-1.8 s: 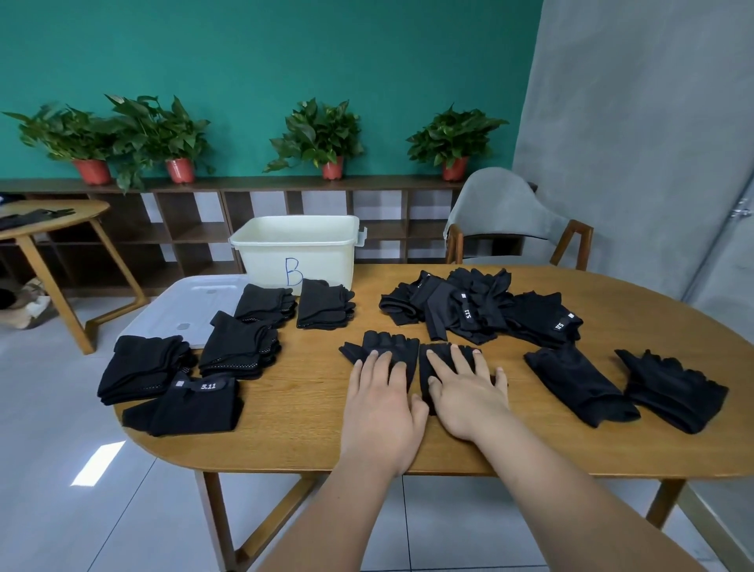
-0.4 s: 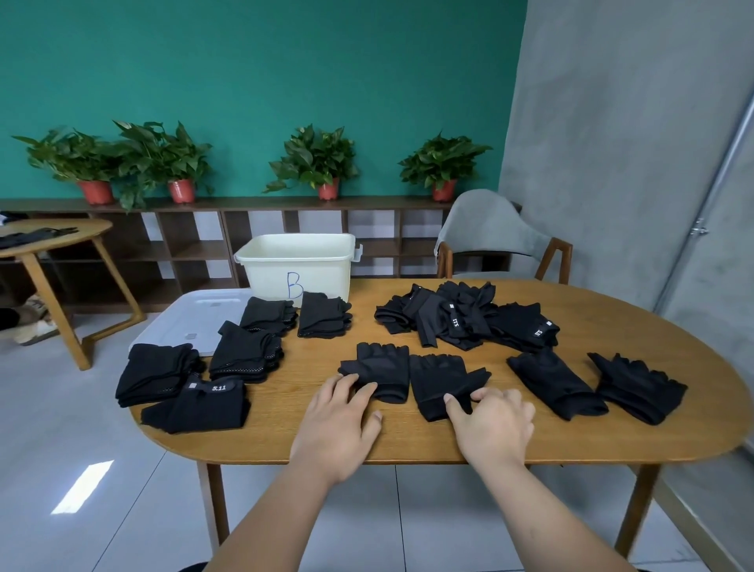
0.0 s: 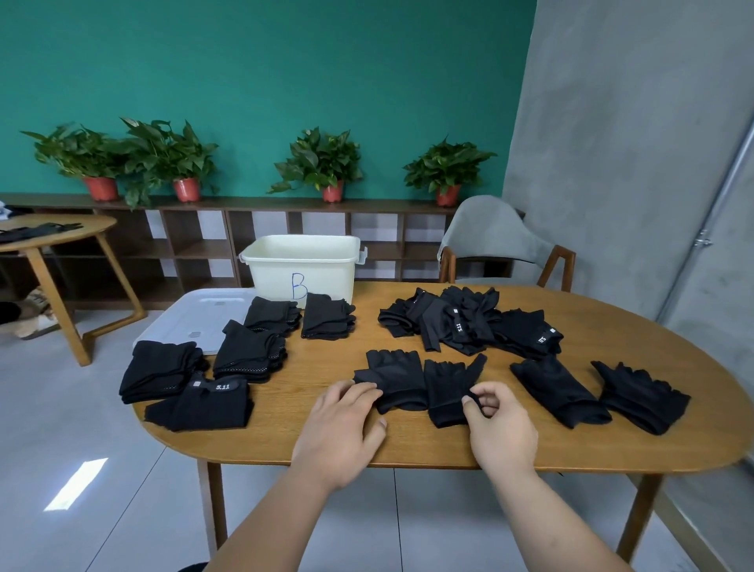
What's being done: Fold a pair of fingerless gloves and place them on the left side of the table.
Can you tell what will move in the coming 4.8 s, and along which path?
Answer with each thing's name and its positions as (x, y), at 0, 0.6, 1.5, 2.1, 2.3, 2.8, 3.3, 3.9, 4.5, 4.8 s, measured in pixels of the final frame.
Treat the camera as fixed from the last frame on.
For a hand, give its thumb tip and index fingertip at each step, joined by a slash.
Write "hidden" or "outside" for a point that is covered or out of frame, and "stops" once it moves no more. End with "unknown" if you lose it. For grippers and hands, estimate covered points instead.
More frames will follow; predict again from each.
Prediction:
black fingerless glove: (395, 379) (409, 388) (384, 386) (378, 384) (391, 394) (408, 399) (410, 399) (406, 394) (406, 398) (403, 401)
black fingerless glove: (451, 388) (429, 328) (409, 375) (405, 380) (406, 383) (409, 391) (411, 389) (406, 389) (406, 394) (403, 398)
left hand: (382, 413)/(381, 383) (389, 422)/(393, 390) (388, 422)/(393, 393) (387, 422)/(389, 395) (387, 424)/(383, 393) (393, 427)/(396, 386) (410, 428)/(408, 381) (394, 414)/(390, 386) (383, 394)/(378, 396) (387, 396)/(370, 391)
right hand: (465, 398)/(471, 394) (434, 334)/(428, 315) (411, 397)/(405, 384) (388, 385)/(385, 362) (387, 389)/(387, 364) (408, 426)/(405, 392) (415, 421)/(404, 394) (427, 397)/(420, 391) (428, 397)/(433, 407) (419, 406)/(439, 404)

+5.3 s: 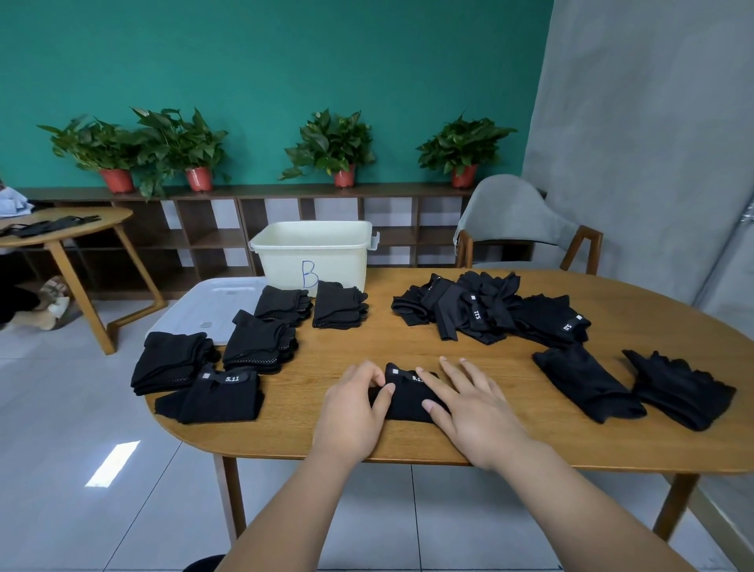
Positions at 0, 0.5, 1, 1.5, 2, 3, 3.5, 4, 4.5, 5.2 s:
black fingerless glove: (409, 395) (429, 392) (359, 368) (334, 342) stops
black fingerless glove: (409, 393) (429, 390) (359, 367) (334, 341) stops
black fingerless glove: (587, 383) (587, 383) (587, 383) (587, 383) (587, 383) (604, 388) (479, 376) (465, 377) (452, 372) (436, 359)
left hand: (390, 382)/(381, 386) (417, 381)/(417, 356) (404, 387)/(380, 350) (372, 357)/(355, 328) (373, 353)/(358, 315) (451, 394)/(441, 364) (450, 395)/(440, 364) (453, 398)/(455, 369) (443, 387)/(429, 361) (454, 394)/(448, 363)
right hand: (427, 397)/(423, 362) (470, 369)/(465, 335) (465, 374)/(460, 357) (454, 379)/(452, 361) (457, 379)/(457, 360) (529, 378)/(556, 352) (503, 382)/(497, 356) (476, 387)/(458, 372) (480, 390)/(468, 380) (515, 357)/(522, 335)

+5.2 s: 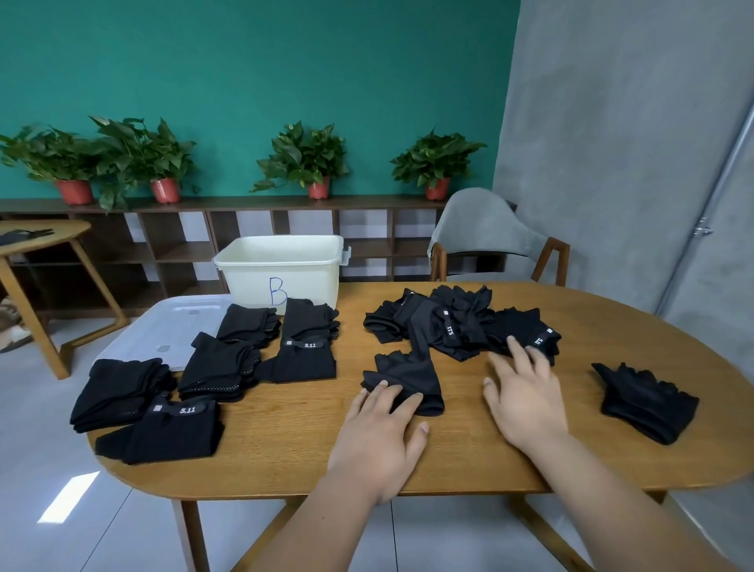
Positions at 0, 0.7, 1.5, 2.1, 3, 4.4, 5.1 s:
black fingerless glove: (406, 380) (407, 380) (406, 382) (407, 381) (397, 383) (403, 390) (416, 394)
black fingerless glove: (454, 330) (454, 330) (454, 330) (454, 330) (453, 376) (466, 392) (476, 396)
black fingerless glove: (518, 330) (526, 342) (534, 373) (576, 397) stops
left hand: (425, 418)/(419, 384) (423, 416)/(419, 384) (420, 417)/(418, 385) (420, 417)/(418, 386) (415, 415)/(413, 390) (415, 418)/(403, 405) (414, 428)/(414, 407)
right hand: (487, 375)/(493, 351) (502, 357)/(507, 326) (541, 392)/(548, 407) (448, 381)/(460, 357) (465, 401)/(462, 390) (490, 409)/(499, 401) (504, 394)/(511, 382)

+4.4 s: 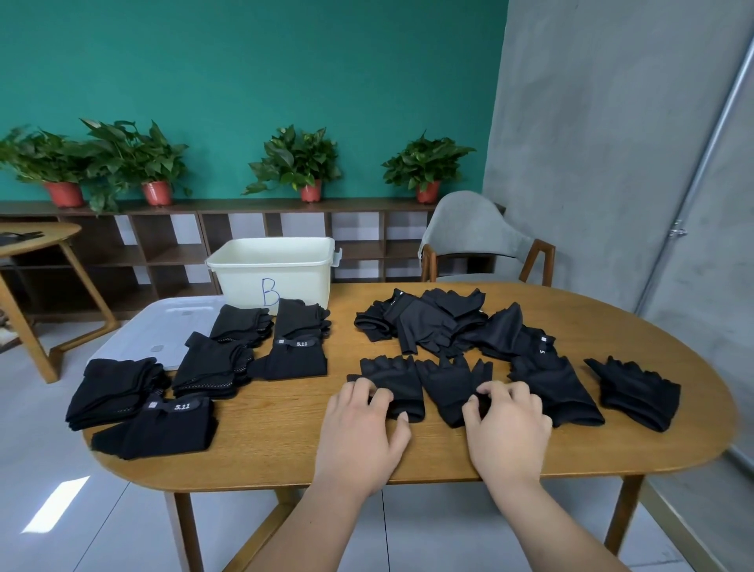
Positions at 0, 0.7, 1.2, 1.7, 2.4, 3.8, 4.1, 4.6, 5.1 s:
black fingerless glove: (391, 384) (404, 388) (410, 392) (390, 398) (389, 397) (394, 408) (401, 418) (399, 408) (399, 404)
black fingerless glove: (452, 387) (462, 389) (436, 354) (412, 387) (409, 384) (408, 393) (414, 402) (407, 393) (401, 394)
left hand: (403, 411)/(392, 400) (402, 421)/(403, 401) (409, 429)/(410, 404) (406, 428)/(409, 409) (406, 426)/(410, 412) (378, 400)/(384, 385) (380, 402)/(387, 393) (380, 401)/(387, 388) (394, 414)/(401, 391)
right hand: (476, 403)/(484, 395) (488, 387)/(495, 376) (437, 354)/(430, 342) (433, 395)/(423, 369) (425, 412)/(410, 385) (381, 397)/(383, 368) (395, 399)/(390, 377) (397, 402)/(393, 387) (420, 399)/(412, 387)

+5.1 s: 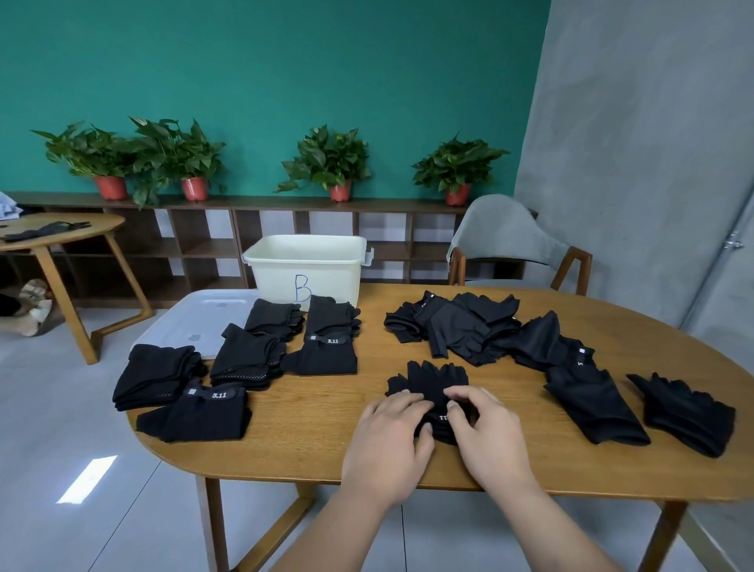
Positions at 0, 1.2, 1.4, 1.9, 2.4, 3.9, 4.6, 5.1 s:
black fingerless glove: (431, 408) (424, 395) (426, 399) (426, 415) (419, 411) (385, 411) (305, 398) (298, 392)
black fingerless glove: (432, 397) (424, 390) (426, 395) (426, 411) (419, 409) (385, 409) (305, 398) (298, 392)
left hand: (427, 417)/(433, 394) (404, 395)/(401, 383) (406, 391)/(402, 382) (407, 397)/(392, 378) (401, 394)/(401, 386) (435, 420)/(415, 380) (349, 402)/(337, 366) (345, 396)/(332, 356)
right hand: (452, 404)/(445, 392) (433, 417)/(449, 371) (447, 403)/(454, 377) (444, 409)/(457, 382) (427, 405)/(432, 367) (473, 385)/(468, 378) (461, 389)/(461, 385) (459, 388)/(458, 387)

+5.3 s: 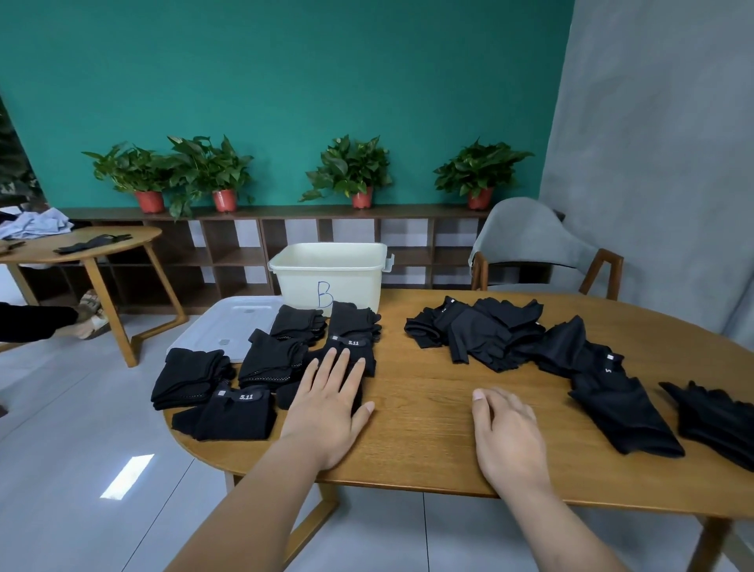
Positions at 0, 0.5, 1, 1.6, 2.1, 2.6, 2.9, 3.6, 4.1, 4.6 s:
black fingerless glove: (624, 415) (624, 415) (626, 405) (546, 401) (517, 403) (508, 400) (500, 403) (477, 409) (470, 403) (456, 394)
black fingerless glove: (560, 344) (560, 344) (560, 344) (560, 344) (560, 344) (563, 345) (538, 373) (531, 411) (535, 407) (533, 402)
left hand: (373, 398)/(360, 354) (488, 421)/(473, 382) (496, 428)/(478, 393) (496, 426)/(483, 381) (504, 436)/(500, 409) (498, 428)/(489, 402) (493, 428)/(482, 403) (462, 413)/(452, 415) (493, 429)/(486, 397) (496, 431)/(485, 393)
right hand: (483, 395)/(479, 391) (522, 392)/(509, 378) (578, 422)/(619, 407) (532, 418)/(525, 410) (554, 387)/(555, 370) (570, 375)/(576, 360) (542, 411)/(540, 403) (551, 410)/(546, 412) (528, 419)/(523, 390) (511, 419)/(508, 387)

